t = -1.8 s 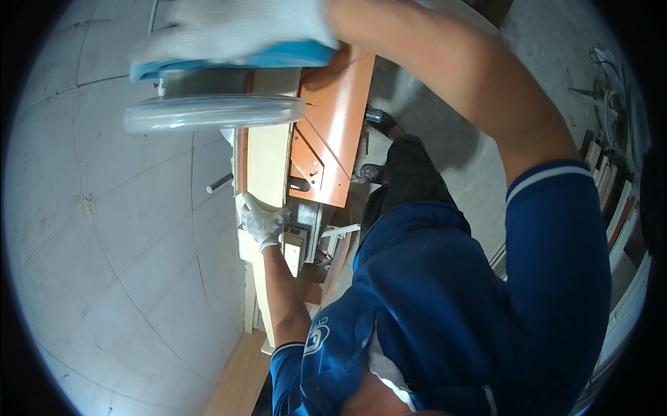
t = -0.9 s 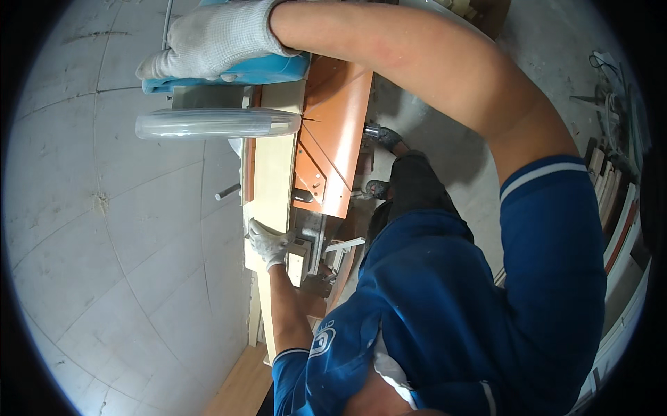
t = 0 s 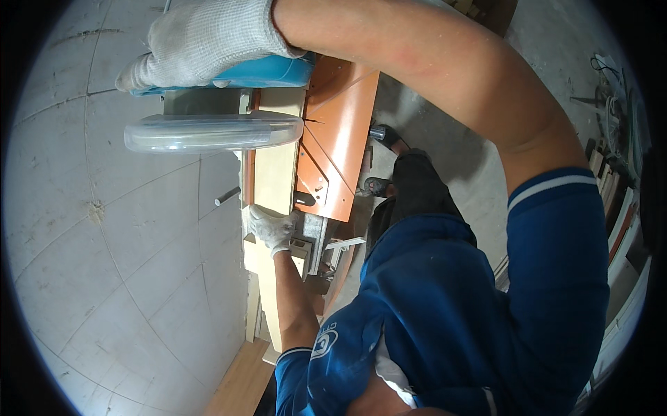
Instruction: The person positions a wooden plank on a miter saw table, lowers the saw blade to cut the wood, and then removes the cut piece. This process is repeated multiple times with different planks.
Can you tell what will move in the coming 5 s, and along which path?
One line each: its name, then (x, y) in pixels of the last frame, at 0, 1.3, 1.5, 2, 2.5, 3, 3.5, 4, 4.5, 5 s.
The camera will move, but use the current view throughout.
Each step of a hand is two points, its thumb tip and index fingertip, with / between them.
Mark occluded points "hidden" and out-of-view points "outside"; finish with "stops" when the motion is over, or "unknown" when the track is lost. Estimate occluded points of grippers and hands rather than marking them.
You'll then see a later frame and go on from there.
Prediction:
blue miter saw head with clear blade guard: (219, 100) (219, 100) (218, 100) (219, 100) (218, 103) (223, 107) (147, 109) (130, 98) stops
long pale wooden plank: (272, 220) (272, 220) (272, 219) (272, 219) (273, 219) (272, 218) (272, 217) (272, 220) (277, 238) (276, 234)
left hand: (291, 213)/(255, 204) (291, 220)/(260, 204) (289, 222)/(260, 204) (293, 223)/(260, 205) (291, 223)/(260, 205) (291, 220)/(255, 199) (295, 215)/(254, 196) (288, 222)/(254, 204) (296, 233)/(257, 215) (294, 231)/(253, 212)
right hand: (121, 90)/(150, 75) (129, 87)/(150, 75) (127, 91)/(147, 75) (130, 89)/(162, 74) (147, 74)/(196, 74) (188, 68)/(232, 58) (71, 86)/(109, 40) outside outside outside

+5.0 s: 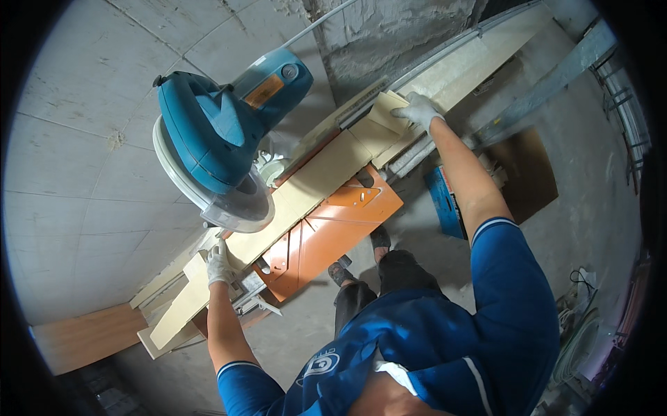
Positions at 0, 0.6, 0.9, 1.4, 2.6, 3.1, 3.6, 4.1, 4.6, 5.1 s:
small pale wood offcut: (391, 111) (508, 137) hidden hidden hidden hidden hidden hidden hidden hidden
bunch of pale wood offcuts: (351, 147) (351, 147) (358, 145) (339, 160) (319, 180) (482, 167) hidden hidden hidden hidden
left hand: (238, 272)/(220, 236) (236, 269)/(220, 237) (238, 273)/(221, 238) (241, 272)/(223, 237) (242, 270)/(224, 234) (238, 269)/(221, 234) (243, 268)/(222, 232) (249, 262)/(231, 242) (248, 265)/(226, 239) (233, 279)/(215, 251)
right hand: (397, 116)/(408, 104) (509, 123)/(525, 121) (386, 128)/(393, 121) (356, 142)/(367, 132) (319, 181)/(330, 156) (479, 140)/(498, 129) (307, 193)/(321, 184) (457, 166)/(471, 149) (297, 241)/(284, 218) (294, 233)/(286, 221)

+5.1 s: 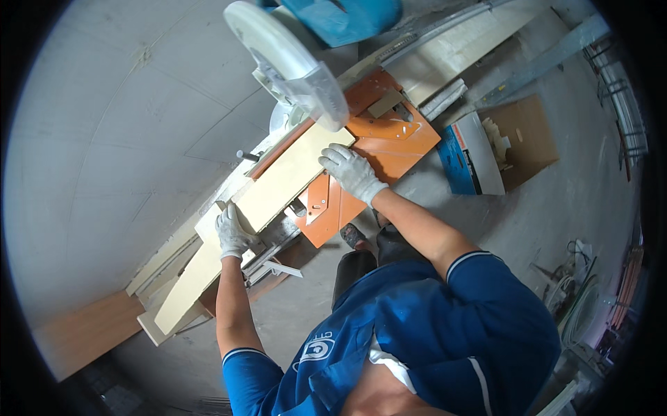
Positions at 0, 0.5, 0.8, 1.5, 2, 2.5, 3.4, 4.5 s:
blue miter saw head with clear blade guard: (307, 40) (307, 40) (307, 40) (307, 40) (307, 40) (307, 40) (307, 40) (335, 61)
long pale wooden plank: (245, 216) (249, 209) (261, 200) (261, 198) (261, 201) (261, 202) (252, 208) (249, 207)
left hand: (252, 235)/(232, 203) (258, 233)/(239, 203) (267, 222)/(250, 192) (262, 230)/(244, 196) (259, 230)/(241, 199) (258, 232)/(241, 200) (262, 226)/(246, 198) (264, 215)/(249, 188)
right hand: (328, 172)/(321, 160) (341, 161)/(338, 153) (370, 125)/(374, 117) (359, 128)/(364, 120) (356, 129)/(358, 123) (360, 125)/(359, 122) (380, 65)/(390, 56) outside

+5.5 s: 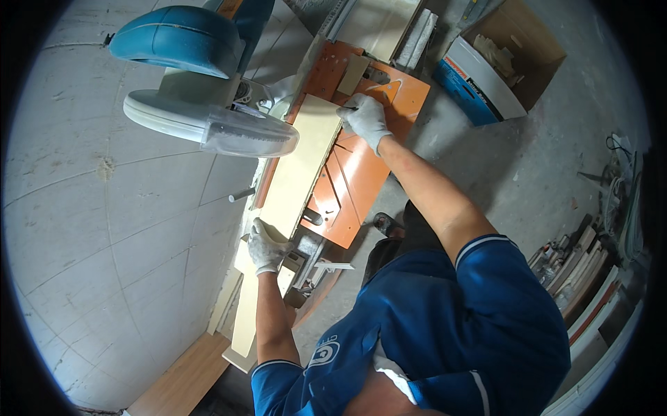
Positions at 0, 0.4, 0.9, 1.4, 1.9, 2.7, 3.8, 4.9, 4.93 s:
blue miter saw head with clear blade guard: (198, 78) (198, 78) (198, 78) (237, 94) (273, 114) (260, 109) (273, 122) (257, 104) (256, 104)
left hand: (288, 245)/(261, 223) (291, 233)/(258, 214) (294, 229)/(266, 213) (293, 228)/(267, 212) (292, 231)/(264, 212) (291, 228)/(265, 211) (295, 226)/(264, 209) (287, 238)/(256, 213) (285, 238)/(256, 212)
right hand: (337, 110)/(343, 110) (340, 109)/(345, 106) outside (167, 14)/(201, 56) (258, 40)/(272, 51) (228, 24)/(238, 52) (275, 54)/(293, 76) (162, 51)/(207, 67) (162, 50)/(206, 66)

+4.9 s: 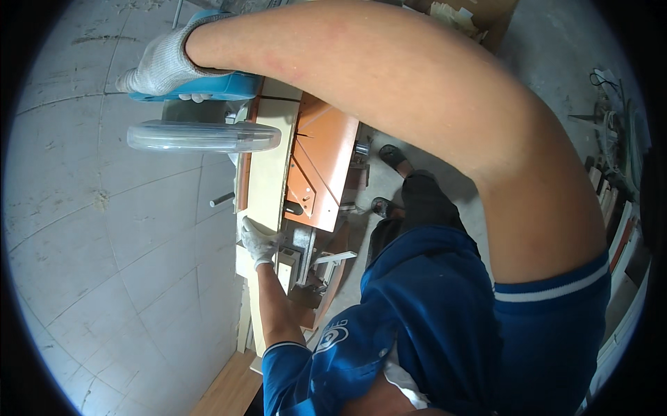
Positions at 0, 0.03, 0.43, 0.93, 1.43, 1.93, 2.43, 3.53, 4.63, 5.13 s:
blue miter saw head with clear blade guard: (203, 109) (203, 109) (204, 106) (206, 105) (251, 108) (215, 106) (216, 108) (218, 107) (245, 107) (216, 107)
left hand: (279, 233)/(246, 215) (278, 233)/(246, 215) (276, 227)/(246, 208) (277, 229)/(245, 207) (281, 229)/(244, 207) (281, 245)/(249, 230) (279, 232)/(250, 215) (279, 222)/(252, 209) (291, 234)/(241, 222) (279, 235)/(251, 223)
right hand: (118, 88)/(158, 91) (118, 87)/(157, 90) (122, 87)/(165, 92) (125, 89)/(166, 92) (249, 87)/(286, 101) (140, 88)/(192, 93) (141, 88)/(195, 93) (146, 90)/(196, 94) (223, 84)/(266, 98) (141, 90)/(190, 91)

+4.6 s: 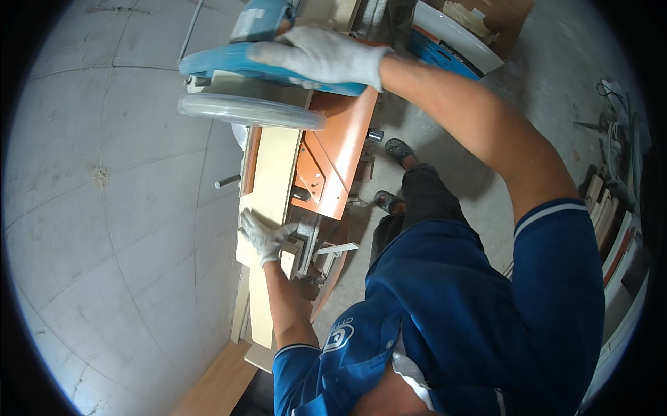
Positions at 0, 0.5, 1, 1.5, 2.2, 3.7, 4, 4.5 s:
blue miter saw head with clear blade guard: (261, 87) (234, 83) (235, 83) (237, 84) (240, 83) (227, 82) stops
left hand: (295, 225)/(245, 210) (282, 225)/(255, 212) (285, 215)/(255, 202) (284, 210)/(256, 197) (286, 212)/(254, 197) (284, 219)/(256, 207) (285, 215)/(255, 201) (287, 209)/(257, 198)
right hand: (244, 58)/(285, 79) (156, 59)/(206, 65) (158, 57)/(210, 67) (163, 56)/(211, 66) (158, 64)/(214, 72) (147, 56)/(180, 58) (150, 55)/(182, 57) (152, 56)/(187, 59)

